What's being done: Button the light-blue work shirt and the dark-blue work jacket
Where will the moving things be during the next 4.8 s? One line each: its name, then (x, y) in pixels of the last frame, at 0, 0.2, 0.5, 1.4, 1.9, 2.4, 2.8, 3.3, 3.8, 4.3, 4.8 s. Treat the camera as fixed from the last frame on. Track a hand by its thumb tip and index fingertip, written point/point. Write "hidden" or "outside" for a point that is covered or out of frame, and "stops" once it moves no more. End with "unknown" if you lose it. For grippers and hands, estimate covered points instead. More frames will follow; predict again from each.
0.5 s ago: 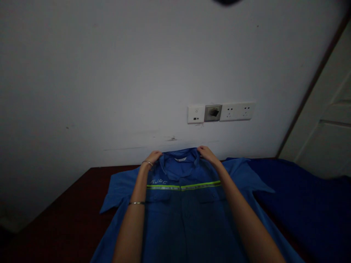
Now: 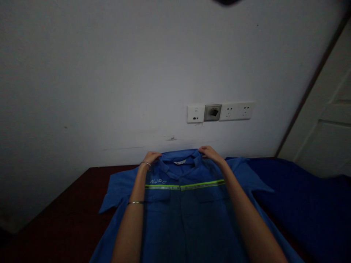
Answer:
left hand: (163, 155)/(161, 157) (162, 155)/(161, 157) (163, 156)/(158, 159) (166, 156)/(163, 158) (169, 167)/(165, 169) (172, 162)/(171, 158) (160, 160)/(161, 161) (159, 170)/(161, 166) (161, 171)/(162, 166) (174, 161)/(171, 159) (167, 154)/(167, 155)
right hand: (199, 151)/(199, 154) (199, 151)/(199, 154) (199, 152)/(198, 156) (176, 160)/(176, 160) (177, 159)/(176, 159) (179, 157)/(178, 157) (179, 156)/(178, 156) (179, 155)/(177, 154) (180, 154)/(178, 153) (180, 154)/(180, 154) (169, 170)/(169, 171)

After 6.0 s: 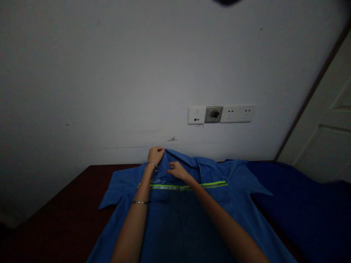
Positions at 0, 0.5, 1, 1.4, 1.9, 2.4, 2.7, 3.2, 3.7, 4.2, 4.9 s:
left hand: (164, 149)/(165, 150) (164, 150)/(165, 151) (163, 152)/(163, 152) (183, 161)/(181, 166) (188, 157)/(188, 162) (184, 155)/(182, 159) (181, 151)/(180, 157) (182, 152)/(183, 157) (170, 156)/(168, 158) (170, 159)/(163, 157) (161, 153)/(162, 151)
right hand: (167, 172)/(165, 169) (188, 159)/(186, 153) (198, 165)/(193, 161) (195, 159)/(192, 155) (192, 157)/(190, 155) (195, 167)/(191, 157) (199, 165)/(190, 156) (189, 159)/(189, 154) (193, 158)/(193, 152) (199, 156)/(197, 152) (198, 151)/(198, 147)

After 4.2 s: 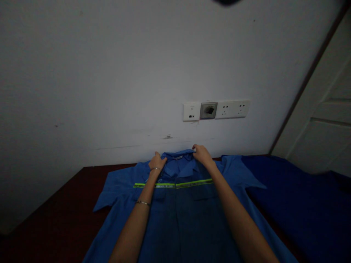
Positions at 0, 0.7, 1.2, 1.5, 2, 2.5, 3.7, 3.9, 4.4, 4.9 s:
left hand: (166, 158)/(159, 156) (157, 151)/(158, 149) (160, 156)/(160, 154) (159, 153)/(159, 153) (162, 154)/(161, 152) (162, 159)/(160, 156) (162, 158)/(164, 152) (162, 157)/(163, 156) (160, 159)/(159, 158) (159, 161)/(161, 158)

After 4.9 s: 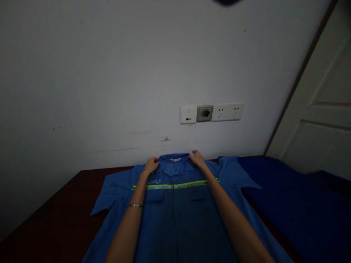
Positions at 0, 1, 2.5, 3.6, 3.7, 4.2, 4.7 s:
light-blue work shirt with reflective stripe: (174, 210) (176, 216) stops
left hand: (157, 164)/(159, 161) (126, 185)/(121, 177) (106, 188)/(109, 178) (107, 167)/(107, 167) (108, 164)/(109, 164) (136, 161)/(138, 163) (147, 166)/(147, 169)
right hand: (190, 156)/(193, 152) (225, 172)/(231, 165) (110, 248)/(109, 226) (119, 225)/(117, 210) (126, 208)/(125, 195) (139, 182)/(145, 173) (135, 202)/(143, 186)

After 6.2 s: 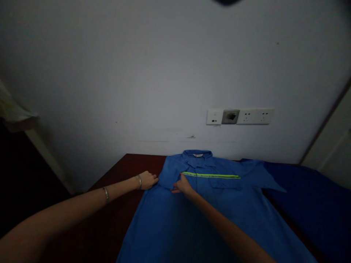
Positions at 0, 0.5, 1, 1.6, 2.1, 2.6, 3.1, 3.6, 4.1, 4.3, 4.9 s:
light-blue work shirt with reflective stripe: (197, 202) (199, 204) (198, 201) (205, 195) (206, 192) (206, 194) (204, 195) (193, 197) (193, 198) (192, 198) (196, 207)
left hand: (153, 185)/(155, 182) (153, 181)/(152, 180) (195, 159)/(196, 160) (247, 159)/(246, 156) unknown
right hand: (170, 181)/(177, 173) (188, 186)/(190, 175) (261, 173)/(257, 168) (277, 183)/(283, 186) (280, 185)/(282, 184) (281, 184)/(282, 177) (278, 173)/(275, 170) (245, 191)/(239, 187) (255, 180)/(252, 181) (250, 181)/(253, 182) (249, 184)/(249, 179)

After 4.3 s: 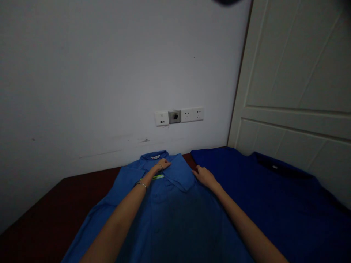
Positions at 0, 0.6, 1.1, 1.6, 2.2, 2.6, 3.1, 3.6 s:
light-blue work shirt with reflective stripe: (152, 205) (157, 213) stops
left hand: (170, 164)/(168, 167) (172, 166)/(170, 164) (146, 162)/(146, 164) (132, 192)/(134, 184) unknown
right hand: (193, 171)/(196, 171) (193, 175)/(194, 170) (188, 176)/(187, 169) (177, 193)/(173, 182) (180, 191)/(175, 183) (183, 196)/(178, 184) outside outside

